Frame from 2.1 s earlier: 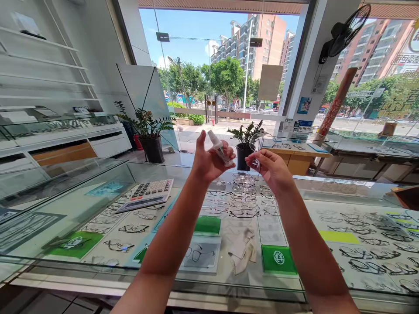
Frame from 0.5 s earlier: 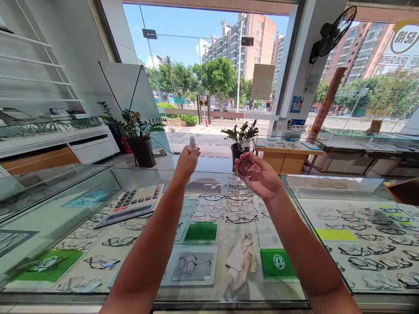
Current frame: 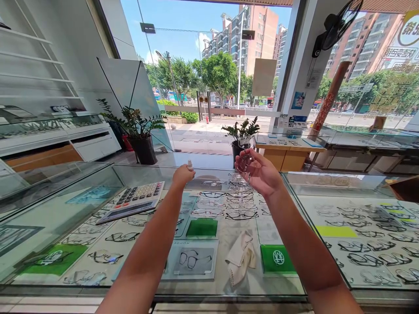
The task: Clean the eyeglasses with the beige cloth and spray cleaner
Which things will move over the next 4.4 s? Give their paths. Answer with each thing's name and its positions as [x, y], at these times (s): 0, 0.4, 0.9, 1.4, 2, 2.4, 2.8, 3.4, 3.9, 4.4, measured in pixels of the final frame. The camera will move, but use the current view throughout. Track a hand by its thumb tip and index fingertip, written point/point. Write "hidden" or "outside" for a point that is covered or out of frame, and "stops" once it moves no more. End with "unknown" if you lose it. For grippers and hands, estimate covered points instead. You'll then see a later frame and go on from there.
small spray bottle: [190, 167] [191, 179] stops
thin-framed eyeglasses: [245, 159] [245, 159] [252, 154] [254, 155] [256, 153] [259, 150] [260, 155] [257, 160] [248, 153] [237, 161]
beige cloth: [241, 256] [241, 256] [241, 256] [245, 254] [243, 254] [244, 208] [235, 176] [222, 159] [231, 181] [231, 194]
left hand: [196, 173]/[192, 171] [198, 179]/[191, 176] [207, 153]/[202, 149] [245, 256]/[238, 249] [245, 233]/[239, 236] [250, 196]/[244, 198] [231, 154]/[229, 156] [211, 140]/[215, 143] [223, 164]/[225, 168] [238, 181]/[231, 181]
right hand: [249, 147]/[247, 152] [250, 147]/[249, 151] [255, 144]/[253, 149] [256, 143]/[255, 148] [261, 140]/[256, 145] [266, 139]/[262, 145] [266, 141]/[263, 147] [260, 146]/[256, 154] [256, 151]/[251, 158] [243, 160]/[240, 169]

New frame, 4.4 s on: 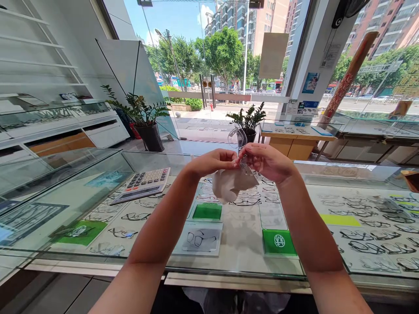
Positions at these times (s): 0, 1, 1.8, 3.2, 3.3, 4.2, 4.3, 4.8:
thin-framed eyeglasses: [240, 147] [253, 146] [252, 144] [248, 143] [248, 144] [246, 144] [247, 144] [243, 140]
beige cloth: [233, 181] [242, 168] [243, 167] [238, 161] [239, 162] [240, 161] [241, 161] [226, 154]
left hand: [240, 168]/[233, 168] [242, 142]/[232, 147] [253, 151]/[243, 150] [250, 146]/[251, 145] [248, 144]/[250, 146] [244, 141]/[248, 149] [244, 141]/[248, 152] [225, 129]/[234, 143]
right hand: [245, 146]/[243, 155] [257, 133]/[256, 136] [254, 134]/[252, 138] [249, 136]/[242, 141] [248, 136]/[243, 142] [246, 137]/[243, 141] [248, 136]/[245, 140] [244, 143]/[245, 148]

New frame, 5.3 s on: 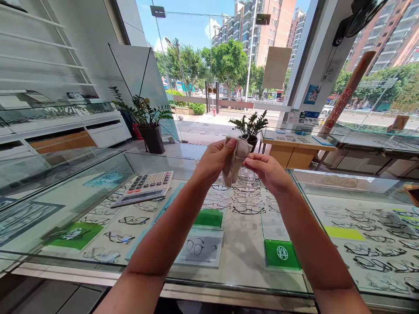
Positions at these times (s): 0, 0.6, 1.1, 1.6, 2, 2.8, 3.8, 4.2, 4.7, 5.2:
thin-framed eyeglasses: [246, 150] [246, 149] [247, 150] [255, 149] [262, 149] [267, 152] [250, 150] [252, 150] [260, 143] [264, 141]
beige cloth: [234, 160] [235, 164] [236, 164] [248, 161] [256, 161] [234, 155] [237, 172] [237, 171] [246, 168] [247, 171]
left hand: [238, 138]/[242, 151] [242, 140]/[242, 153] [247, 144]/[245, 151] [240, 136]/[250, 153] [261, 161]/[251, 163] [226, 142]/[224, 146] [242, 151]/[237, 156] [247, 154]/[242, 158] [256, 159]/[248, 159] [257, 162]/[248, 165]
right hand: [245, 161]/[246, 162] [244, 163]/[244, 167] [242, 163]/[242, 166] [257, 152]/[257, 156] [263, 147]/[265, 151] [266, 145]/[267, 149] [250, 150]/[248, 153] [249, 151]/[248, 153] [259, 146]/[256, 149] [264, 143]/[262, 148]

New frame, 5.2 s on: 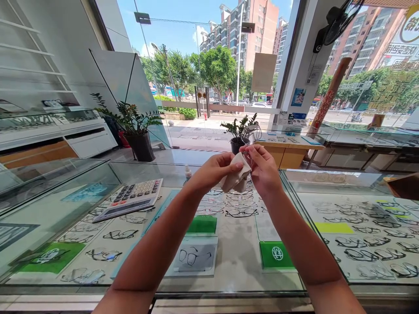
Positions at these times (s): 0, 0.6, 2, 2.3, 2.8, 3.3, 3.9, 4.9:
thin-framed eyeglasses: [249, 144] [247, 145] [248, 148] [245, 149] [238, 149] [237, 158] [237, 157] [242, 155]
beige cloth: [236, 174] [233, 176] [243, 166] [239, 171] [229, 160] [227, 160] [227, 158] [212, 160]
left hand: [244, 165]/[237, 168] [244, 169]/[240, 173] [251, 164]/[248, 162] [245, 155]/[244, 161] [224, 141]/[228, 153] [235, 156]/[234, 154] [235, 153]/[230, 153] [239, 166]/[226, 140]
right hand: [250, 146]/[249, 151] [247, 148]/[244, 152] [250, 146]/[246, 150] [246, 147]/[241, 152] [242, 155]/[241, 161] [236, 159]/[235, 164] [233, 162]/[232, 167] [250, 156]/[252, 166]

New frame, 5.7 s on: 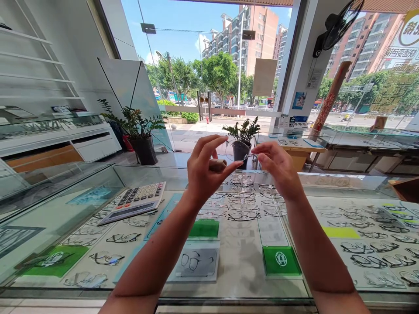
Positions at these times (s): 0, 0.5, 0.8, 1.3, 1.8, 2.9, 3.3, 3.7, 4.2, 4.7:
thin-framed eyeglasses: [242, 152] [237, 145] [239, 144] [240, 143] [235, 143] [242, 144] [247, 146] [247, 145] [240, 141] [239, 143]
beige cloth: [217, 165] [201, 163] [201, 163] [202, 161] [201, 162] [202, 160] [207, 163] [210, 165] [206, 160] [208, 161]
left hand: [241, 163]/[227, 139] [229, 151]/[203, 134] [230, 152]/[206, 135] [229, 151]/[212, 136] [226, 150]/[209, 133] [229, 151]/[214, 135] [232, 152]/[218, 136] [232, 152]/[218, 135] [227, 150]/[208, 131] [230, 154]/[209, 135]
right hand: [257, 156]/[256, 154] [255, 161]/[272, 139] [257, 160]/[275, 139] [258, 155]/[273, 137] [255, 155]/[264, 141] [257, 157]/[273, 140] [258, 159]/[277, 139] [258, 159]/[274, 142] [263, 157]/[272, 137] [274, 146]/[270, 140]

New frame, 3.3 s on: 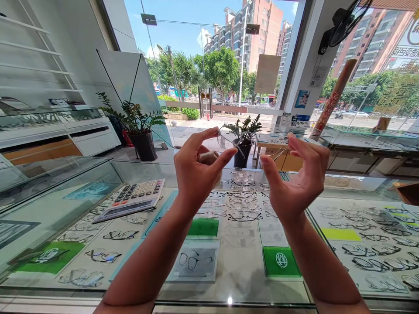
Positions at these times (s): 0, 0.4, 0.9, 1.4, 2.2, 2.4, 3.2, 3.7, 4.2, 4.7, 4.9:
thin-framed eyeglasses: [253, 143] [253, 142] [245, 138] [244, 140] [238, 137] [240, 136] [245, 140] [245, 140] [244, 143] [257, 144] [259, 147]
beige cloth: [209, 161] [212, 163] [207, 157] [209, 159] [206, 157] [207, 157] [214, 162] [214, 162] [216, 169] [223, 189] [222, 193]
left hand: [235, 150]/[221, 132] [236, 150]/[221, 131] [231, 148]/[211, 127] [233, 152]/[212, 130] [228, 148]/[209, 125] [229, 147]/[209, 124] [234, 150]/[214, 128] [234, 150]/[214, 125] [236, 151]/[213, 133] [236, 144]/[232, 146] [246, 149]/[244, 159]
right hand: [264, 157]/[287, 136] [265, 159]/[285, 139] [270, 156]/[281, 134] [282, 144]/[277, 138] [272, 146]/[269, 139] [275, 147]/[273, 138] [280, 143]/[275, 143] [279, 143]/[274, 144] [278, 143]/[272, 144] [264, 155]/[259, 147] [255, 159]/[254, 154]

